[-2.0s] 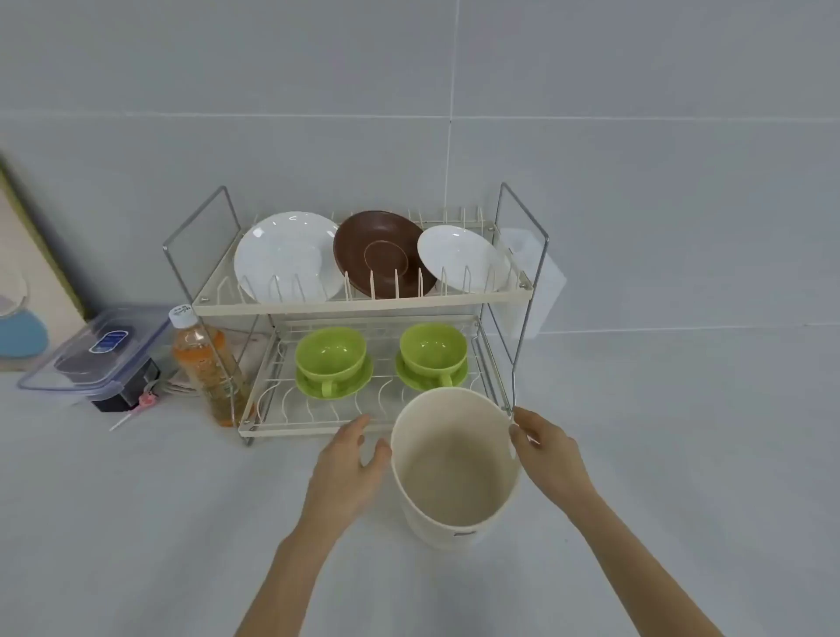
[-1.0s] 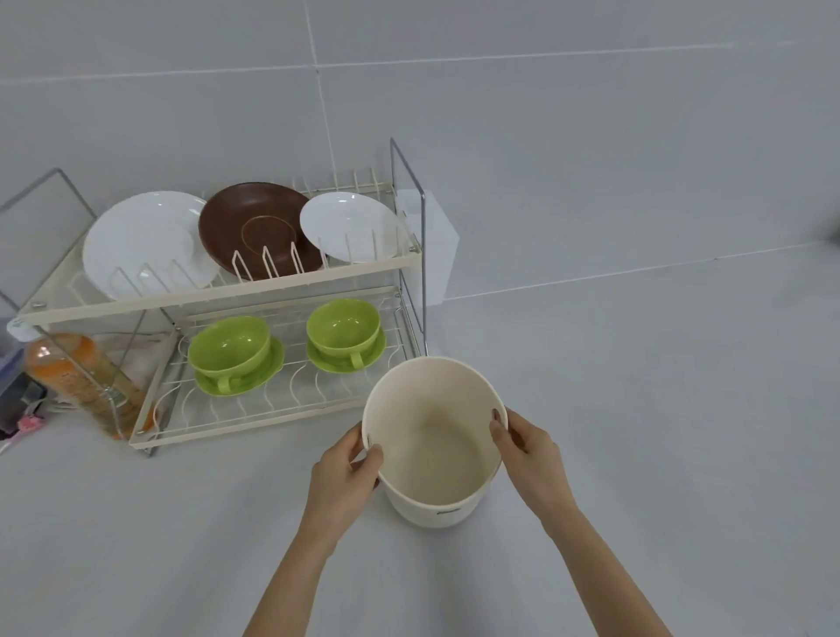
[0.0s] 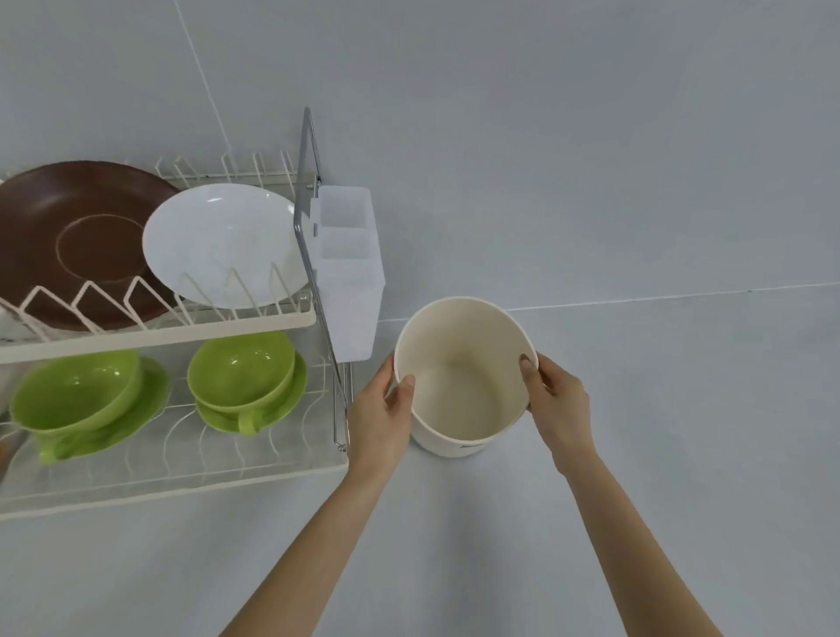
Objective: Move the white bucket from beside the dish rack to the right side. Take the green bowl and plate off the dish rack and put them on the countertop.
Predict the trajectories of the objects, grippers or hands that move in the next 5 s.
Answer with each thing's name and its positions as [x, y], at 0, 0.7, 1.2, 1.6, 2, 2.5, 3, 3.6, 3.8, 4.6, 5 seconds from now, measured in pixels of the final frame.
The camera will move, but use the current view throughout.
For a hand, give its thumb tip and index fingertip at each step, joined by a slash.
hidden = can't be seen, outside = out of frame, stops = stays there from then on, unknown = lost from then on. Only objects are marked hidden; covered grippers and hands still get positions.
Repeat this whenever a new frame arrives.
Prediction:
green bowl with handle: [241, 373] [241, 373] [241, 373] [241, 373] [241, 373] [244, 381] [198, 491] [218, 578] [222, 571] [206, 581] [206, 581]
green saucer: [251, 412] [251, 412] [251, 412] [251, 412] [251, 412] [243, 429] [188, 569] outside outside [170, 631] [170, 631]
green saucer: [115, 423] [115, 423] [115, 423] [115, 423] [115, 423] [115, 423] [115, 423] [115, 423] [115, 423] [115, 423] [100, 437]
left hand: [410, 376]/[411, 347] [408, 396]/[408, 362] [287, 479]/[277, 421] [153, 457]/[150, 411] [187, 383]/[183, 379] [196, 386]/[204, 388] [135, 514]/[154, 484] [159, 615]/[188, 570] [172, 599]/[191, 558] outside [4, 399]/[15, 395]
right hand: [528, 361]/[506, 358] [512, 387]/[516, 350] [393, 472]/[411, 418] [266, 450]/[294, 410] [274, 380]/[306, 370] [274, 389]/[297, 407] [257, 510]/[246, 523] [280, 588]/[277, 593] [276, 583]/[284, 574] [130, 462]/[176, 431] [111, 388]/[155, 399]

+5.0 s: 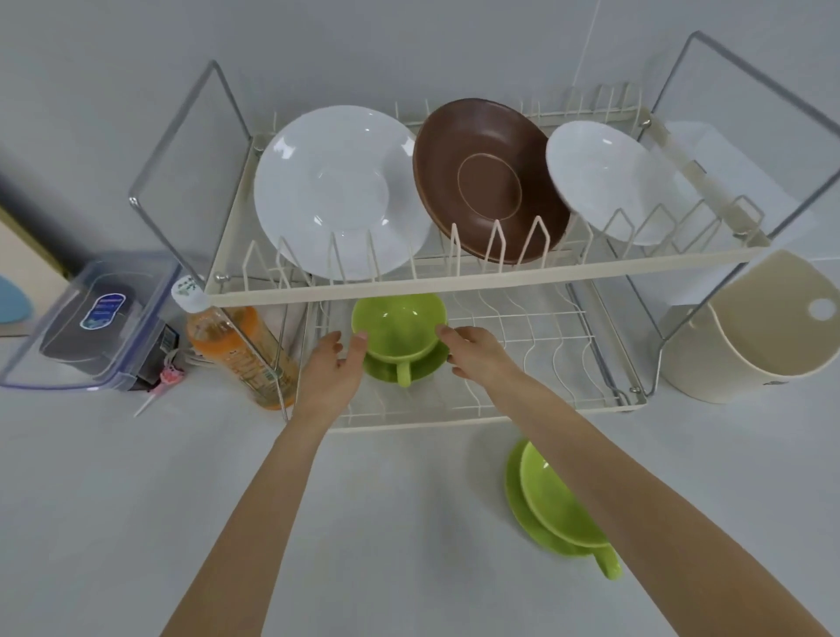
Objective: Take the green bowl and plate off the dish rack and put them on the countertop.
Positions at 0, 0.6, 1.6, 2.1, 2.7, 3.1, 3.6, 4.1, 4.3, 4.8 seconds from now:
green bowl with handle: [399, 326] [402, 335] [417, 499] [418, 497] [407, 483] stops
green saucer: [407, 368] [405, 384] [417, 581] [418, 586] outside stops
brown plate: [488, 183] [488, 183] [488, 183] [488, 183] [488, 183] [488, 183] [488, 183] [493, 185] [488, 184] [456, 95]
small white plate: [613, 183] [613, 183] [613, 183] [613, 183] [613, 183] [613, 183] [613, 183] [602, 191] [590, 187] [617, 75]
left hand: [360, 328]/[338, 327] [364, 349]/[368, 349] [380, 533]/[370, 512] [386, 529]/[364, 502] [442, 387]/[429, 329] [545, 165]/[515, 96] [464, 141]/[424, 128] [437, 177]/[418, 168] [426, 173]/[420, 165] [361, 98]/[357, 79]
right hand: [435, 324]/[443, 337] [435, 344]/[439, 365] [456, 525]/[465, 533] [466, 522]/[484, 485] [584, 427]/[561, 348] [759, 212]/[721, 131] [631, 140]/[634, 93] [612, 146]/[612, 125] [618, 111]/[609, 115] [718, 5]/[682, 23]

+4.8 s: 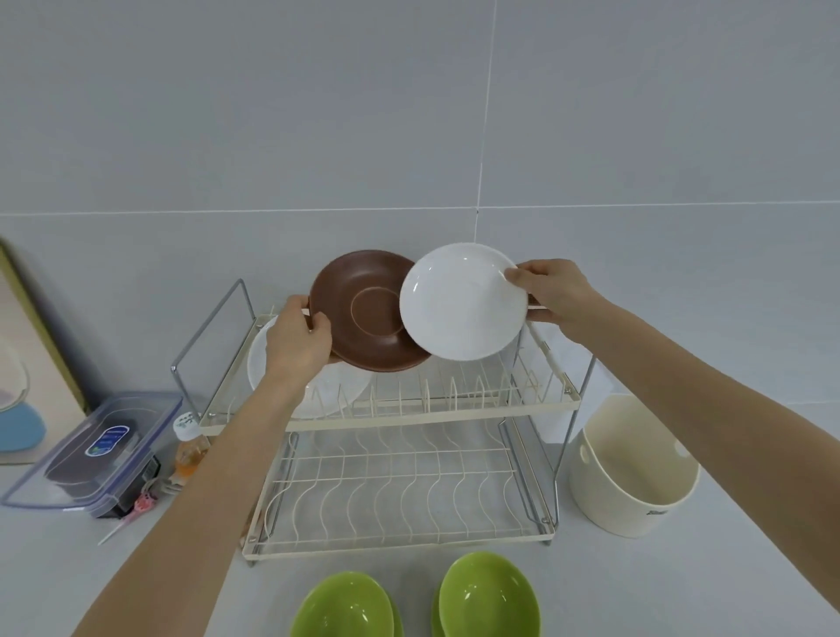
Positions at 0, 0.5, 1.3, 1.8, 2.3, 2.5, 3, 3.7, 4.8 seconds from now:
brown plate: [371, 310] [382, 403] outside outside outside outside outside stops
small white plate: [463, 301] [525, 389] outside outside outside stops
left hand: [316, 312]/[318, 299] [305, 428]/[309, 403] outside outside outside outside outside [381, 593]/[377, 536] [277, 349]/[264, 318]
right hand: [508, 272]/[500, 275] [594, 387]/[584, 393] outside outside outside outside outside [518, 614]/[505, 536] [373, 355]/[363, 367]

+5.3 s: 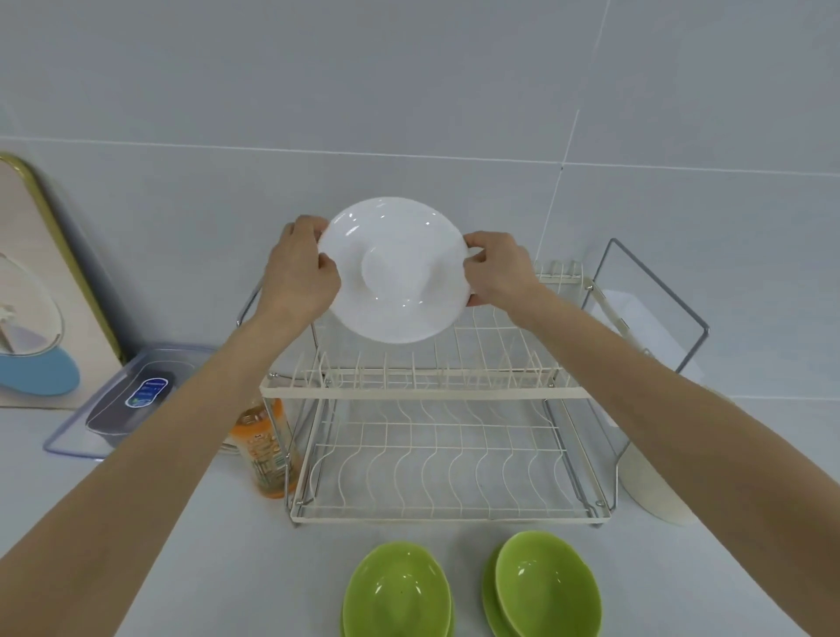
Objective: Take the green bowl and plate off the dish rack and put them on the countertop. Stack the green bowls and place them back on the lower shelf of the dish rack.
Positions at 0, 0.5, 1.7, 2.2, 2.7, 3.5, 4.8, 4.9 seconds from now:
green bowl with handle: [547, 587] [547, 587] [547, 587] [547, 587] [547, 587] [547, 592] [667, 585] [706, 596]
green bowl with handle: [396, 594] [396, 594] [396, 594] [396, 594] [396, 594] [400, 600] [521, 583] [559, 588]
large white plate: [395, 269] [402, 425] outside outside stops
left hand: [313, 253]/[322, 223] [295, 407]/[312, 360] outside outside outside/[410, 564] [411, 621]/[364, 562] [495, 623]/[486, 563] [530, 622]/[516, 565]
right hand: [480, 264]/[455, 246] [505, 404]/[472, 373] outside outside outside/[512, 628] [592, 617]/[589, 580] [735, 626]/[704, 584] [770, 636]/[735, 592]

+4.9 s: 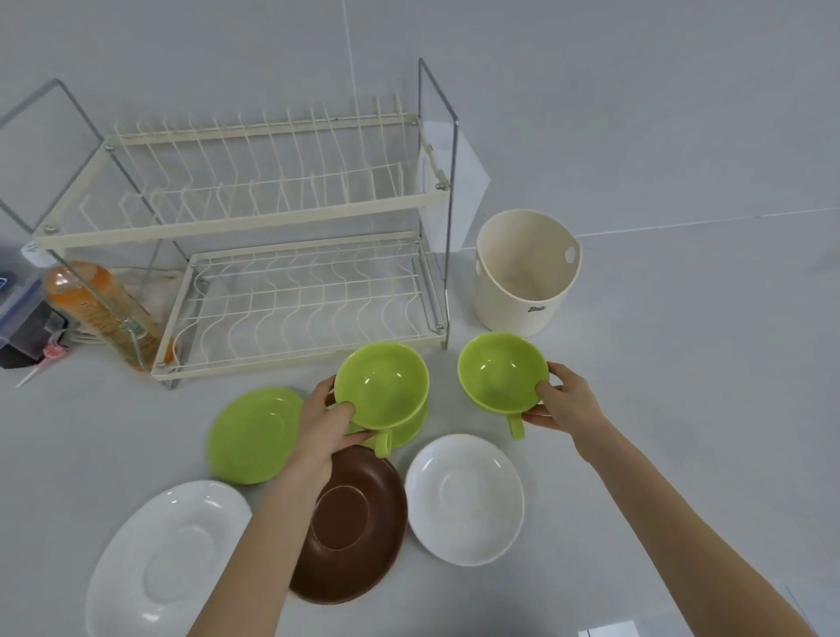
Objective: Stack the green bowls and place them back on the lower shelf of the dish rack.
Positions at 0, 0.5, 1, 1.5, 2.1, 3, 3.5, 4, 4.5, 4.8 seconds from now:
green bowl with handle: [503, 373] [559, 381] [559, 380] [559, 379] [561, 376] [479, 366] [480, 371] [478, 373] [475, 371] [445, 354]
green bowl with handle: [382, 386] [457, 384] [473, 382] [474, 381] [476, 378] [475, 404] [475, 408] [476, 412] [473, 411] [445, 397]
left hand: [351, 411]/[350, 377] [431, 405]/[426, 373] [453, 397]/[440, 374] [463, 428]/[457, 417] [490, 426]/[504, 431] [489, 419]/[499, 434] [477, 427]/[492, 436] [452, 400]/[456, 404] [446, 380]/[449, 380] [412, 366]/[415, 364]
right hand: [544, 390]/[533, 369] [600, 400]/[587, 381] [591, 399]/[584, 392] [567, 431]/[551, 435] [571, 415]/[559, 428] [499, 404]/[488, 422] [497, 404]/[482, 420] [524, 373]/[513, 377] [511, 368]/[500, 369] [485, 351]/[474, 351]

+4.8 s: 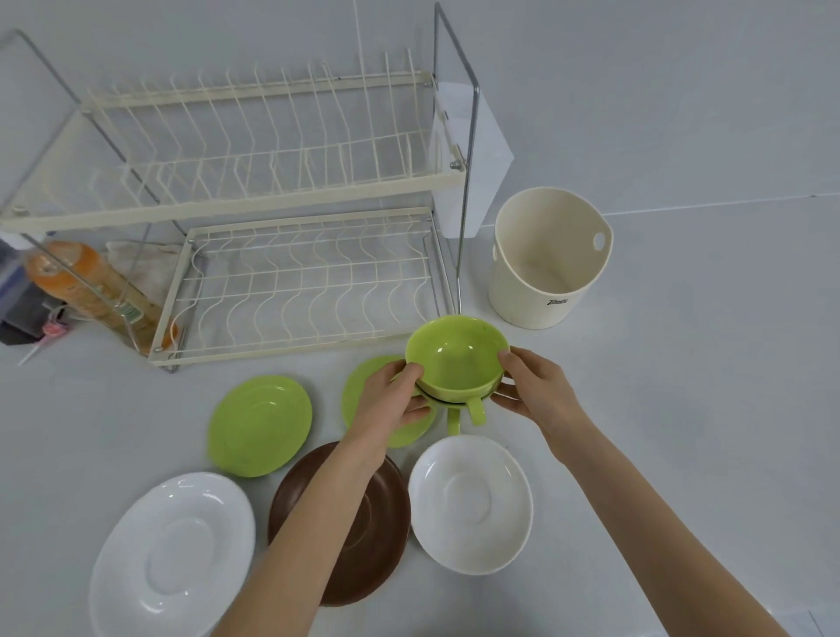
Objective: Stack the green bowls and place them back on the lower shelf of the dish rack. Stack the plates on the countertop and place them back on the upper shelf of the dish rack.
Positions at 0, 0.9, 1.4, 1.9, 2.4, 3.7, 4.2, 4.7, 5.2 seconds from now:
green bowl with handle: [457, 353] [229, 278] [223, 254] [213, 251] stops
green bowl with handle: [454, 399] [232, 319] [230, 290] [225, 288] [218, 286] stops
brown plate: [348, 523] [348, 523] [348, 523] [348, 523] [348, 523] [297, 504] [183, 549] [181, 554] [308, 531]
large white plate: [173, 557] [173, 557] [173, 557] [173, 557] [173, 557] [173, 557] [173, 557] outside [295, 620]
left hand: [420, 366]/[423, 362] [189, 283]/[197, 286] [184, 262]/[196, 270] [180, 262]/[192, 271] [195, 343]/[207, 334] [222, 463]/[232, 457] [119, 500]/[127, 503] [116, 509]/[126, 506] [238, 495]/[245, 490]
right hand: [501, 353]/[488, 350] [267, 265]/[268, 273] [248, 237]/[255, 254] [240, 234]/[251, 244] [263, 327]/[267, 315] [336, 442]/[341, 432] [241, 492]/[252, 483] [241, 497]/[251, 485] [356, 473]/[364, 464]

